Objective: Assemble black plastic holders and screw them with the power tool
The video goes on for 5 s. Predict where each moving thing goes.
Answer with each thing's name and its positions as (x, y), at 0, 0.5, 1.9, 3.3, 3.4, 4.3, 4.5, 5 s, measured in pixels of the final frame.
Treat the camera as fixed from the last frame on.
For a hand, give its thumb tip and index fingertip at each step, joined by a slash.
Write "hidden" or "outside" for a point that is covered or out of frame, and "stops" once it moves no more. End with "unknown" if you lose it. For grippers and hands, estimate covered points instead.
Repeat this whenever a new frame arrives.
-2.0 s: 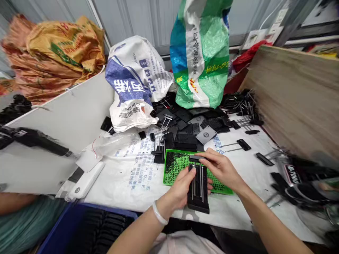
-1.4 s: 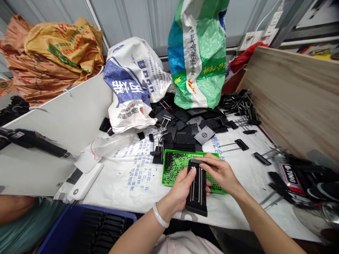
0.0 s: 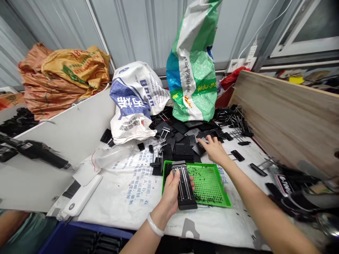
black plastic holder body with metal rods: (184, 186) (184, 176) (173, 176) (177, 179) (178, 179) (182, 182) (183, 183) (189, 189)
black cover plate with round logo: (203, 144) (198, 167) (197, 167) (179, 183) (179, 183) (182, 183) (183, 185) (189, 192)
left hand: (180, 169)/(183, 173) (189, 168)/(183, 163) (167, 163)/(172, 164) (166, 169)/(178, 166) (167, 169)/(177, 165) (173, 169)/(182, 168) (176, 170)/(183, 167) (187, 179)/(189, 175)
right hand: (205, 148)/(197, 141) (198, 169)/(196, 162) (193, 171)/(204, 159) (177, 189)/(185, 170) (177, 188)/(185, 169) (189, 183)/(188, 182) (186, 185)/(188, 187) (191, 178)/(188, 182)

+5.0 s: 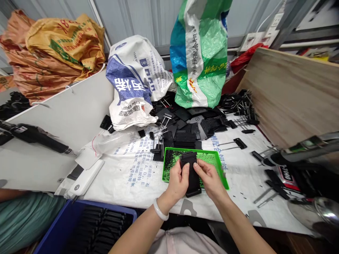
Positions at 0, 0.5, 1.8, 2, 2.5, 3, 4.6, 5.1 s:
black plastic holder body with metal rods: (191, 174) (191, 191) (198, 188) (198, 189) (199, 189) (198, 190) (199, 195) (191, 182)
black cover plate with round logo: (191, 176) (192, 193) (198, 188) (198, 189) (199, 189) (198, 191) (199, 195) (191, 182)
grey electric screwdriver: (307, 150) (313, 151) (236, 140) (239, 140) (238, 151) (238, 147) hidden (236, 137)
left hand: (189, 164)/(191, 161) (189, 172)/(193, 175) (196, 169)/(199, 174) (196, 169)/(199, 175) (198, 169)/(198, 173) (199, 171)/(199, 177) (200, 173)/(199, 178) (190, 165)/(193, 168)
right hand: (193, 164)/(190, 168) (284, 156)/(291, 151) (214, 139)/(220, 142) (216, 137)/(223, 139) (205, 154)/(213, 156) (205, 157)/(213, 151) unknown

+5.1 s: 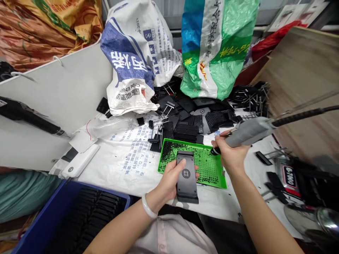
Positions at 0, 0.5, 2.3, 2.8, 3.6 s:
black plastic holder body with metal rods: (186, 177) (187, 154) (192, 156) (189, 155) (188, 158)
black cover plate with round logo: (186, 177) (188, 155) (192, 158) (189, 156) (188, 158)
grey electric screwdriver: (246, 134) (238, 137) hidden (247, 139) (277, 139)
left hand: (188, 160)/(190, 163) (193, 145)/(191, 144) (194, 146)/(195, 146) (184, 143)/(195, 146) (183, 145)/(196, 150)

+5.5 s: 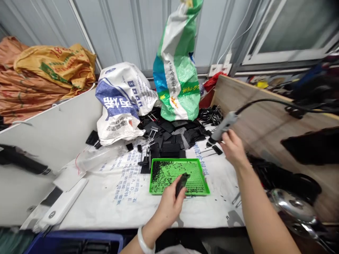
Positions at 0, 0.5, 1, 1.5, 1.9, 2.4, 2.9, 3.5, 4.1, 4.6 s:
black plastic holder body with metal rods: (182, 184) (170, 175) (173, 174) (165, 177) (173, 194) (180, 206) (180, 203) (175, 202) (179, 208) (178, 208)
black cover plate with round logo: (182, 184) (171, 177) (173, 176) (166, 179) (174, 195) (180, 207) (180, 204) (175, 203) (179, 209) (178, 208)
grey electric screwdriver: (222, 129) (200, 137) (199, 140) (204, 140) (219, 136) (236, 150) (259, 168) (236, 144) (215, 138) (209, 144)
left hand: (186, 188)/(186, 182) (170, 162)/(174, 159) (171, 162)/(176, 160) (166, 165)/(167, 164) (176, 178)/(178, 179) (171, 176)/(191, 196) (172, 175)/(190, 196) (174, 182)/(181, 188) (181, 192)/(178, 186) (180, 191)/(178, 186)
right hand: (219, 133)/(218, 131) (196, 137)/(188, 139) (201, 142)/(188, 138) (210, 140)/(197, 133) (197, 152)/(210, 140) (181, 175)/(177, 180) (181, 174)/(178, 178) (255, 148)/(244, 142) (221, 139)/(207, 136) (225, 143)/(206, 133)

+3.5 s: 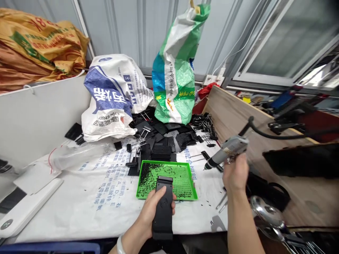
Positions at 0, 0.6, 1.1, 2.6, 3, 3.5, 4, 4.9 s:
black plastic holder body with metal rods: (163, 208) (167, 214) (165, 214) (165, 206) (169, 193) (165, 186) (166, 206) (166, 206)
black cover plate with round logo: (163, 210) (167, 215) (165, 215) (165, 206) (169, 195) (165, 187) (166, 206) (166, 207)
grey electric screwdriver: (227, 152) (210, 145) (205, 151) (195, 152) (206, 150) (204, 152) (198, 153) (193, 165)
left hand: (165, 187)/(170, 194) (171, 198)/(167, 191) (169, 197)/(167, 191) (170, 190)/(171, 190) (171, 180)/(173, 175) (168, 175)/(170, 173) (170, 190)/(170, 189) (171, 190)/(170, 189)
right hand: (243, 157)/(233, 151) (215, 147)/(201, 142) (220, 152)/(202, 140) (179, 152)/(185, 154) (187, 150)/(195, 149) (186, 151)/(192, 152) (183, 152)/(187, 154) (171, 168)/(180, 169)

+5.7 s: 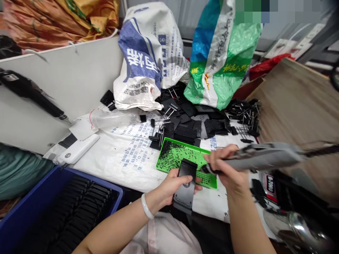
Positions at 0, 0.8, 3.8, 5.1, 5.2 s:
black plastic holder body with metal rods: (185, 186) (174, 186) hidden hidden hidden
black cover plate with round logo: (185, 186) (174, 187) hidden hidden hidden
left hand: (197, 175)/(196, 174) (180, 172)/(186, 174) (151, 145)/(153, 142) (172, 104)/(171, 102) (167, 103)/(165, 101)
right hand: (217, 158)/(225, 155) (193, 167)/(188, 161) (169, 181)/(165, 182) unknown

